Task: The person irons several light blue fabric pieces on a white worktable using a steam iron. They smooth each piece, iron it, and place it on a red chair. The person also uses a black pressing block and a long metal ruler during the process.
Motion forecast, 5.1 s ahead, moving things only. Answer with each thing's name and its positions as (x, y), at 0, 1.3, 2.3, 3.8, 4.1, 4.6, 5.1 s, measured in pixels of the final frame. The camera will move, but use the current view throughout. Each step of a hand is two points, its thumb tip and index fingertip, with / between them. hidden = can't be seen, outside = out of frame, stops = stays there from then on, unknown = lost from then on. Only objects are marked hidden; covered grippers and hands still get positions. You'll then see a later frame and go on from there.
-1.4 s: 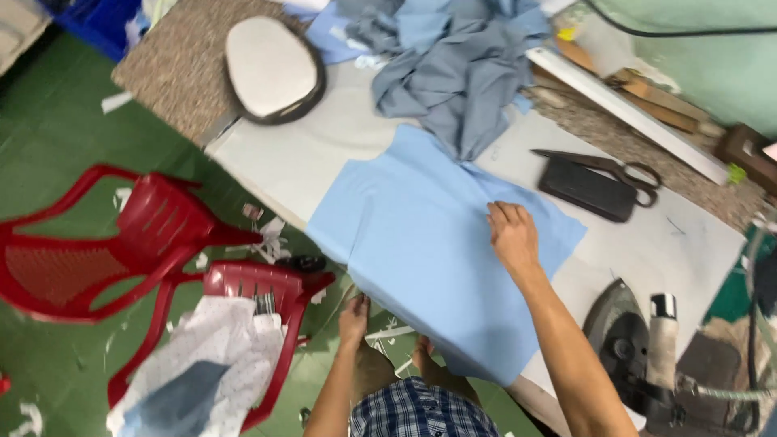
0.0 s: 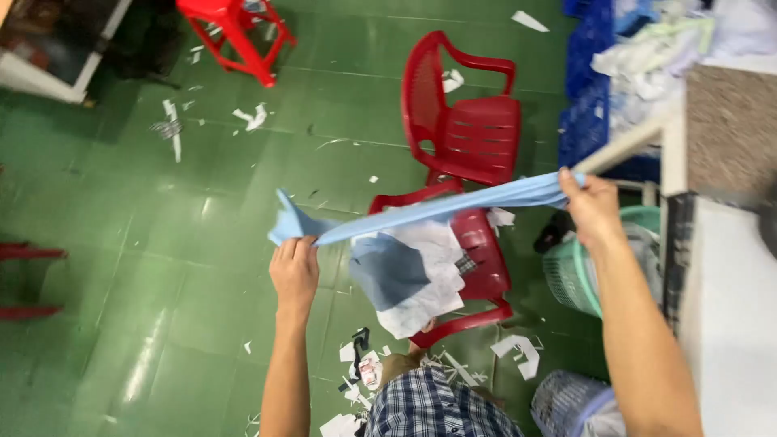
left hand: (314, 246)/(317, 243) outside outside outside outside outside outside
right hand: (565, 173)/(563, 182) outside outside outside outside outside outside

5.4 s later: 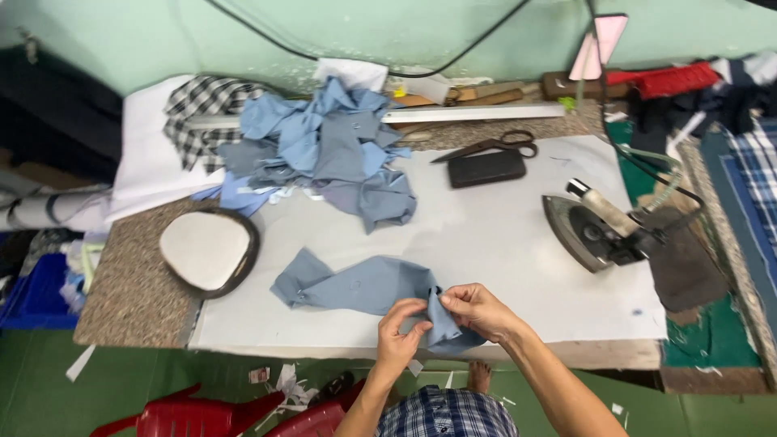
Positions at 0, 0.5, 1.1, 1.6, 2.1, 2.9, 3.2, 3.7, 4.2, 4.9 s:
gray-blue fabric panel: (376, 291) (360, 307) (338, 420) (410, 283) (385, 374) (413, 277) (420, 309) (414, 306) (418, 310) (424, 304)
left hand: (433, 324)/(426, 306) (303, 349)/(304, 353) (185, 424)/(187, 425) (303, 231)/(303, 231) (244, 319)/(232, 319) (372, 318)/(356, 293) (363, 354)/(347, 330) (407, 305)/(398, 282) stops
right hand: (442, 300)/(441, 310) (407, 273)/(411, 283) (452, 362)/(448, 356) (512, 260)/(506, 255) (541, 331)/(539, 346) (506, 320)/(511, 321) (536, 361)/(552, 348) (477, 291)/(474, 293) (472, 342)/(474, 330) (502, 280)/(517, 261)

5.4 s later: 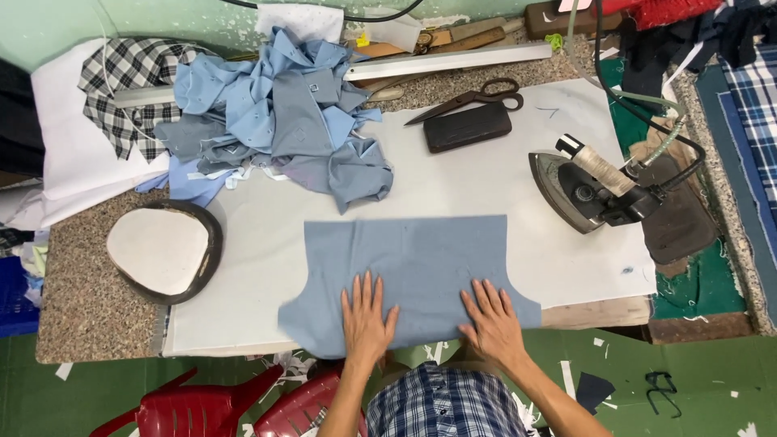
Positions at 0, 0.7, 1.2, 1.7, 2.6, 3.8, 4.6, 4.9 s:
gray-blue fabric panel: (409, 279) (394, 294) (401, 285) (421, 288) (421, 288) (394, 290) (408, 291) (408, 291)
steam iron: (589, 186) (589, 187) (565, 213) (379, 287) (311, 259) (425, 299) (500, 255) (504, 244)
left hand: (396, 306)/(379, 278) (512, 299)/(496, 263) (445, 293)/(421, 264) (311, 293)/(285, 275) (275, 358)/(266, 354) (358, 279)/(338, 252) (413, 211)/(397, 182) (469, 158)/(460, 128)
right hand: (458, 326)/(462, 290) (623, 210)/(630, 185) (549, 198)/(564, 182) (353, 296)/(367, 277) (276, 256)/(296, 242) (399, 279)/(420, 284) (471, 240)/(489, 241) (470, 238)/(488, 235)

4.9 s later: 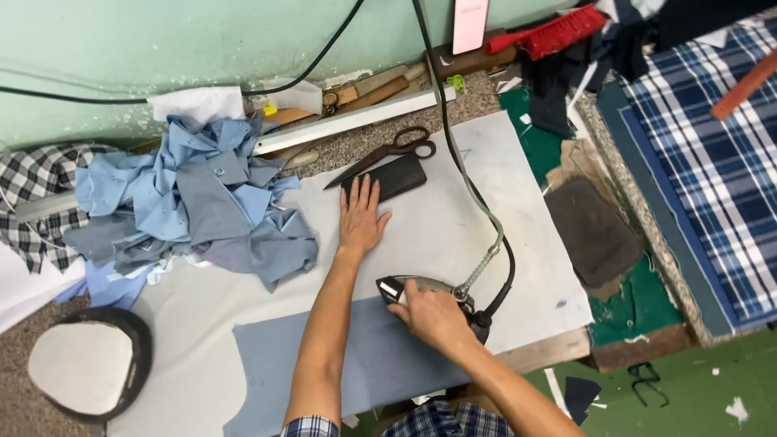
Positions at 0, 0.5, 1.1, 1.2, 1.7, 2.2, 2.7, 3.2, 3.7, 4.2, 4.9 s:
steam iron: (427, 306) (384, 309) (229, 342) (218, 345) (215, 347) (289, 348) (415, 314) (411, 313) (263, 347) (223, 345) (440, 315)
black pressing block: (386, 181) (312, 250) outside outside (248, 433) (243, 369) (342, 327) (278, 343) (230, 396) (234, 393) (360, 319)
left hand: (390, 212)/(376, 183) (325, 276)/(304, 252) outside/(246, 430) outside/(247, 428) outside/(248, 423) (265, 375)/(250, 351) (358, 344)/(353, 314) (298, 348)/(277, 332) (249, 387)/(219, 390) (257, 388)/(222, 388) (371, 339)/(376, 308)
right hand: (390, 309)/(411, 299) (358, 324)/(376, 309) (212, 347)/(232, 320) (202, 349)/(223, 322) (196, 355)/(217, 327) (263, 336)/(290, 327) (387, 296)/(408, 296) (379, 310)/(400, 295) (238, 351)/(261, 329) (196, 345)/(220, 326) (405, 295)/(426, 292)

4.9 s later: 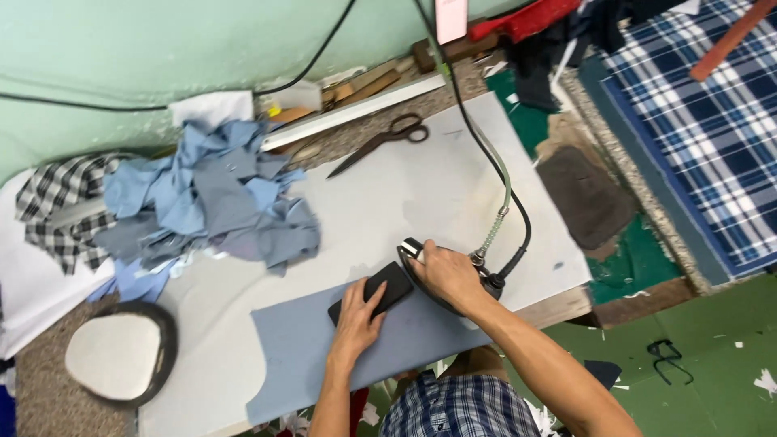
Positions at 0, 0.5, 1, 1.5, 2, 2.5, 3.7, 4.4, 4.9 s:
gray-blue fabric panel: (358, 346) (358, 346) (358, 346) (355, 331) (374, 337) outside outside hidden hidden
steam iron: (443, 277) (566, 221) (579, 203) (591, 186) stops
black pressing block: (371, 296) (473, 227) (503, 190) (503, 192) (503, 192) (503, 192) (503, 192) (401, 180) (372, 149)
left hand: (383, 314)/(385, 284) (487, 242)/(484, 217) (520, 204)/(515, 178) (439, 267)/(418, 250) outside outside outside (372, 249)/(353, 231) (328, 278)/(316, 263)
right hand: (410, 263)/(430, 261) (555, 192)/(574, 195) (586, 212)/(605, 177) (452, 243)/(445, 227) (344, 313)/(354, 300) outside (389, 345)/(382, 333) (380, 216)/(374, 191) (303, 242)/(305, 213)

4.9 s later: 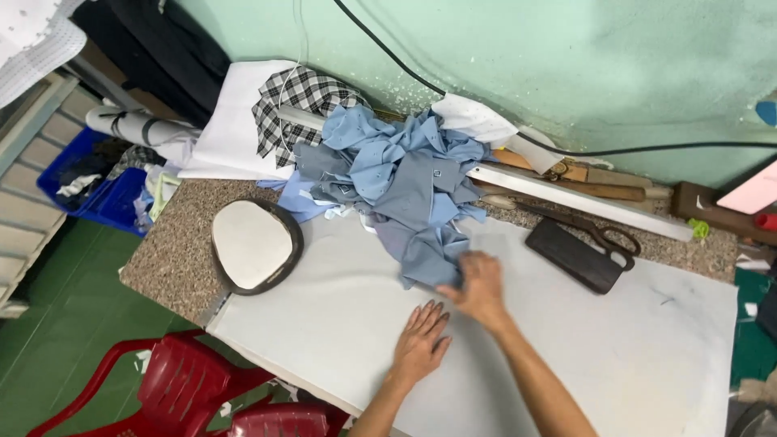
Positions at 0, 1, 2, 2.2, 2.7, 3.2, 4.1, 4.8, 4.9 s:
light blue fabric piece: hidden (615, 381) (413, 345) (423, 347) (453, 330) (524, 355) (495, 355) (495, 347) (497, 297)
gray-blue fabric piece: (431, 257) (472, 306) (452, 434) outside (440, 393) (380, 172) (405, 202) stops
left hand: (449, 336)/(448, 313) (431, 289)/(423, 268) (368, 350)/(361, 364) (390, 357)/(387, 369) (398, 321)/(389, 326) (380, 123)/(379, 131) (535, 397)/(539, 398) (451, 241)/(454, 244) (395, 170)/(400, 178)
right hand: (446, 281)/(464, 256) (552, 370)/(555, 361) (446, 387)/(450, 374) (386, 396)/(397, 371) (511, 337)/(504, 338) (620, 429)/(607, 434) (585, 421)/(569, 425) (582, 415)/(568, 411) outside/(593, 436)

